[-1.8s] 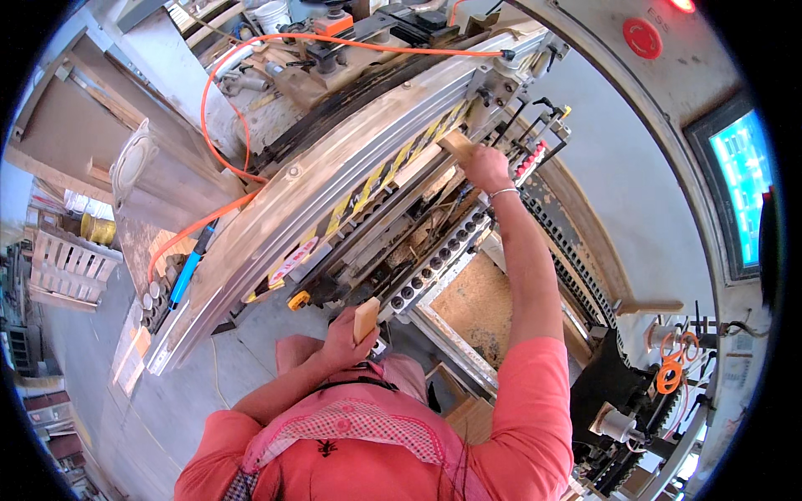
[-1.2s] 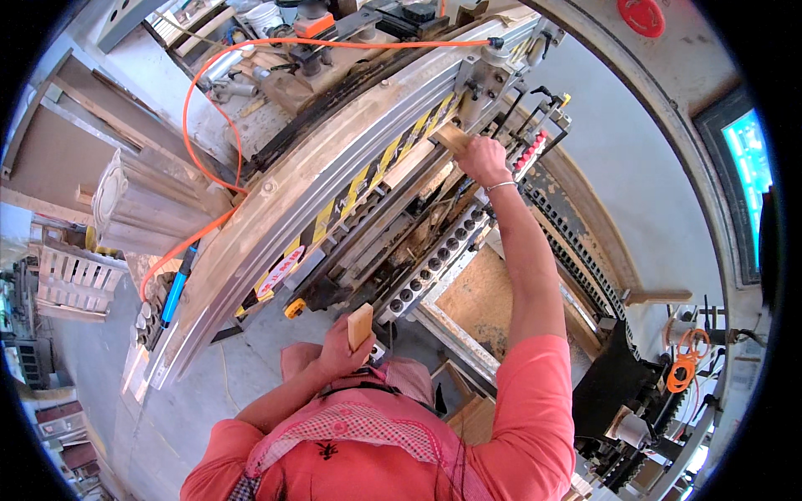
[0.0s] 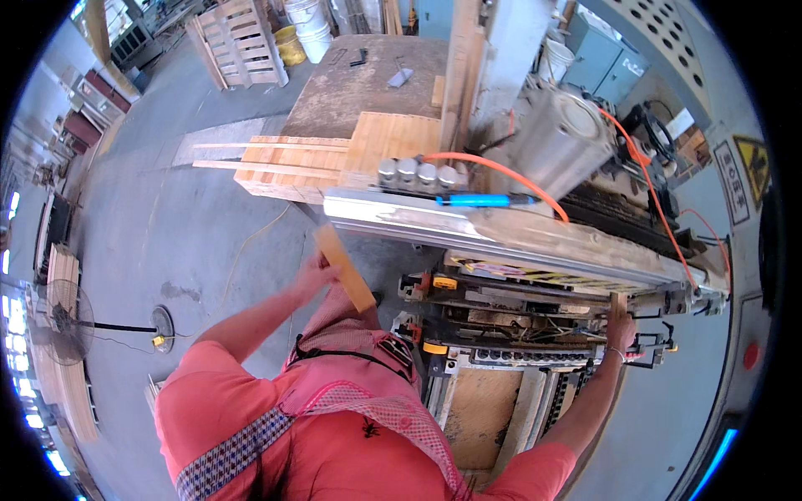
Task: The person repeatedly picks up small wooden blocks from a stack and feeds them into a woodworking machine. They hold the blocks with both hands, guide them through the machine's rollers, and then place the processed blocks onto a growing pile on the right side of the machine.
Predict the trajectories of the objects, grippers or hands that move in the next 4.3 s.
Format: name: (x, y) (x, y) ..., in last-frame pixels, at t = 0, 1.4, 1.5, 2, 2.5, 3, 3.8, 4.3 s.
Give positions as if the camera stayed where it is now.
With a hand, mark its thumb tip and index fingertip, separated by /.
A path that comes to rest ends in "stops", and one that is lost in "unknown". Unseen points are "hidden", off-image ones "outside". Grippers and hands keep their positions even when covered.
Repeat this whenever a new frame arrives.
small wooden block: (618, 311) (618, 325) (618, 325) (618, 325) (618, 325) (618, 325) (587, 344) (525, 357)
small wooden block: hidden hidden hidden outside outside (614, 353) (586, 352) (593, 346)
left hand: (340, 266)/(341, 254) (345, 154)/(350, 153) (340, 162)/(343, 160) (350, 242)/(357, 238) (355, 248)/(363, 245) (399, 288)/(407, 287) (507, 358)/(521, 343) (512, 353)/(524, 349)
right hand: (611, 309)/(621, 319) (483, 437)/(488, 441) (475, 464)/(479, 468) outside outside (599, 374)/(610, 381) (572, 375)/(587, 368) (577, 370)/(591, 368)

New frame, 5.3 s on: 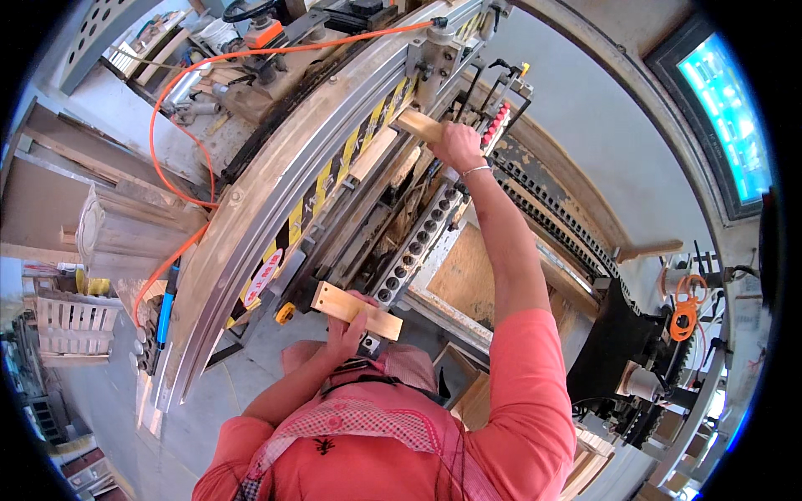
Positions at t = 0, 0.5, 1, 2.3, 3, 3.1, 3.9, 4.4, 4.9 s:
small wooden block: (356, 311) (359, 311) (359, 308) (348, 322) stops
left hand: (365, 314)/(361, 299) (371, 314)/(370, 303) (366, 312)/(370, 297) (365, 325)/(371, 313) (363, 325)/(364, 313) stops

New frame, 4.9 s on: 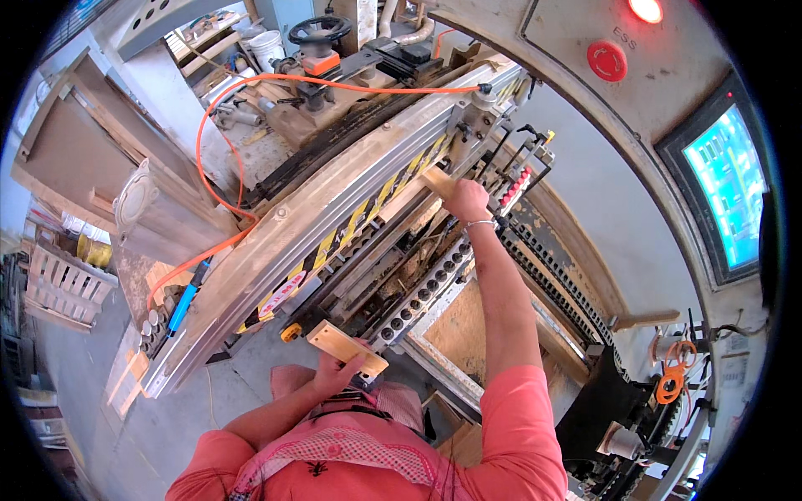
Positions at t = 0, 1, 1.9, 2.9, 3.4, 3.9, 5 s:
small wooden block: (347, 349) (346, 350) (360, 342) (171, 317) (190, 298) (179, 305) hidden
small wooden block: (441, 184) (439, 182) (444, 184) (447, 208) stops
left hand: (361, 357)/(363, 348) (360, 357)/(363, 350) (373, 352)/(373, 339) (175, 324)/(178, 320) (187, 302)/(192, 303) (179, 314)/(177, 309) (199, 328)/(194, 326)
right hand: (449, 200)/(458, 194) (451, 197)/(454, 195) (450, 198)/(462, 189) (454, 278)/(471, 262) (444, 368)/(453, 360) (441, 383)/(450, 373) (442, 411)/(450, 406)

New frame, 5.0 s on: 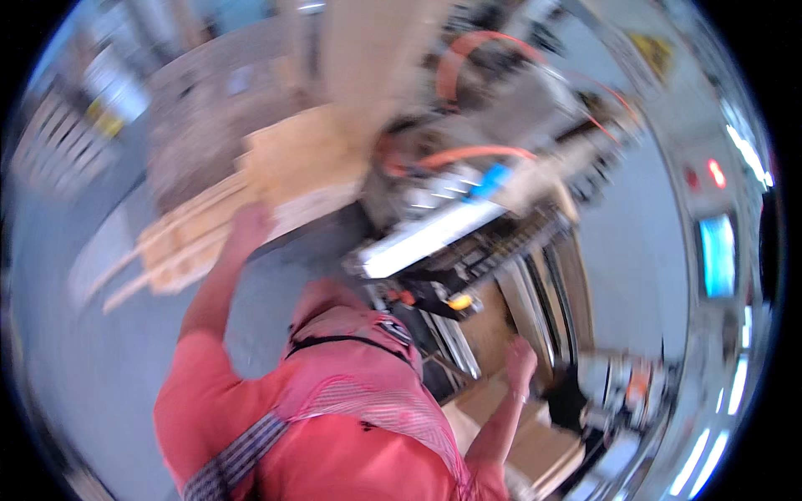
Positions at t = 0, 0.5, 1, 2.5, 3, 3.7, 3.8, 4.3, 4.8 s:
small wooden block: (565, 200) (565, 200) (565, 200) (565, 200) (565, 200) (565, 200) (554, 175) (565, 208) (526, 253)
small wooden block: hidden (576, 455) (576, 455) (575, 453) (591, 403) (552, 180) (544, 174) (561, 215) (554, 218)
left hand: (275, 224)/(265, 220) (352, 297)/(351, 293) (364, 297)/(365, 291) (370, 300)/(372, 294) (379, 299)/(381, 293) (459, 291)/(456, 284) (462, 291)/(458, 285) (505, 265)/(502, 243) (502, 255)/(506, 250)
right hand: (507, 346)/(512, 343) (576, 441)/(578, 447) (564, 456)/(566, 471) (550, 459)/(561, 465) (566, 428)/(580, 418) (546, 193)/(557, 191) (541, 191)/(550, 190) (554, 239)/(558, 228) (548, 242)/(555, 235)

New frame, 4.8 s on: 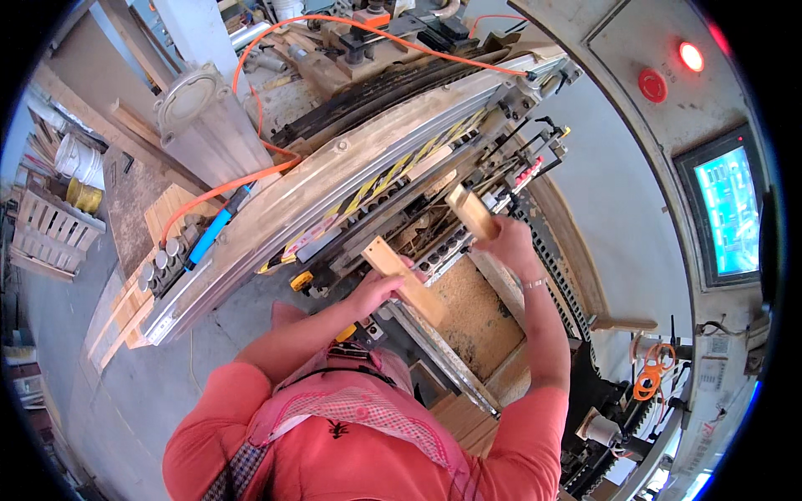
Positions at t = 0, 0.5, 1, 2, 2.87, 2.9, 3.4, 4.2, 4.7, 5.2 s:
small wooden block: (403, 279) (369, 299) stops
small wooden block: (474, 214) (469, 159) (469, 160) (460, 152) stops
left hand: (401, 276)/(411, 267) (377, 300)/(380, 297) (378, 306)/(382, 294) stops
right hand: (478, 244)/(491, 232) (476, 178)/(484, 174) (472, 177)/(486, 173) (467, 166)/(474, 165) stops

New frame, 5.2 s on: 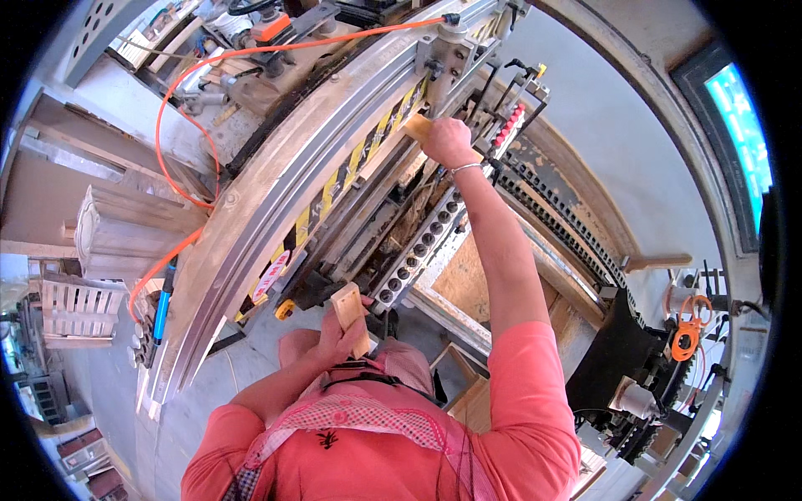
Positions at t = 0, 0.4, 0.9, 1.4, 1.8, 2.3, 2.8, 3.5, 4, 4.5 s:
small wooden block: (351, 318) (356, 318) (365, 317) (365, 311) (361, 311) (361, 312) (361, 313) (358, 314) (365, 312) (318, 335)
left hand: (360, 323)/(364, 307) (365, 326)/(366, 305) (369, 320)/(377, 307) (372, 317)/(373, 307) (368, 317)/(374, 309) (369, 320)/(373, 309) (369, 320)/(371, 308) (366, 322)/(371, 309) (371, 321)/(373, 309) (326, 338)/(330, 323)
right hand: (432, 142)/(437, 139) (436, 144)/(441, 135) (437, 145)/(449, 132) (431, 148)/(445, 135) (434, 145)/(442, 140) (430, 146)/(441, 138) (438, 143)/(451, 131) (441, 138)/(447, 133) (439, 137)/(447, 132) (438, 132)/(453, 125)

